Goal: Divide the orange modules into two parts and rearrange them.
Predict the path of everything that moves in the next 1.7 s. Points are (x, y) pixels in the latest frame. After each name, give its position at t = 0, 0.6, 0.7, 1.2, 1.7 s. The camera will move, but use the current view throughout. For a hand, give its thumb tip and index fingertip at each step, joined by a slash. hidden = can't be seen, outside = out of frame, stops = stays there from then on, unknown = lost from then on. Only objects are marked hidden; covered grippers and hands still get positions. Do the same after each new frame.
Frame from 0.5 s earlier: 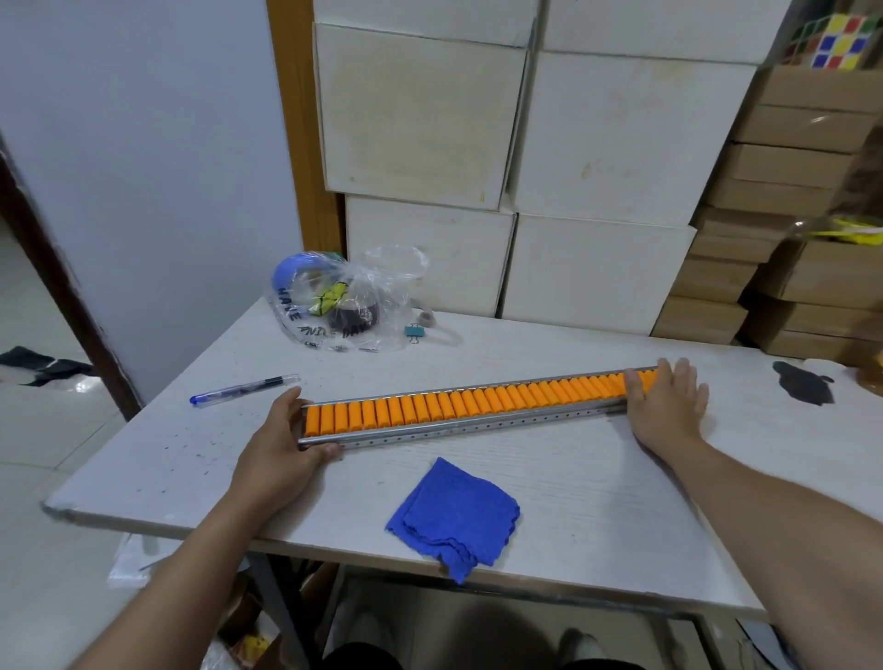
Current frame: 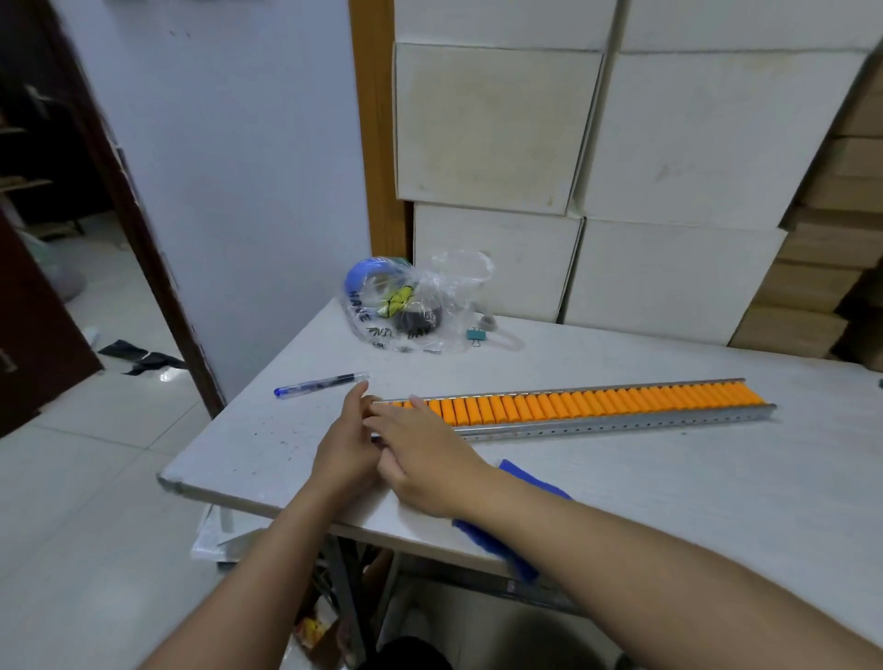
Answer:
right hand: (386, 449)/(371, 416) (438, 443)/(418, 411) (457, 437)/(436, 404) (569, 424)/(551, 395) (674, 415)/(659, 390)

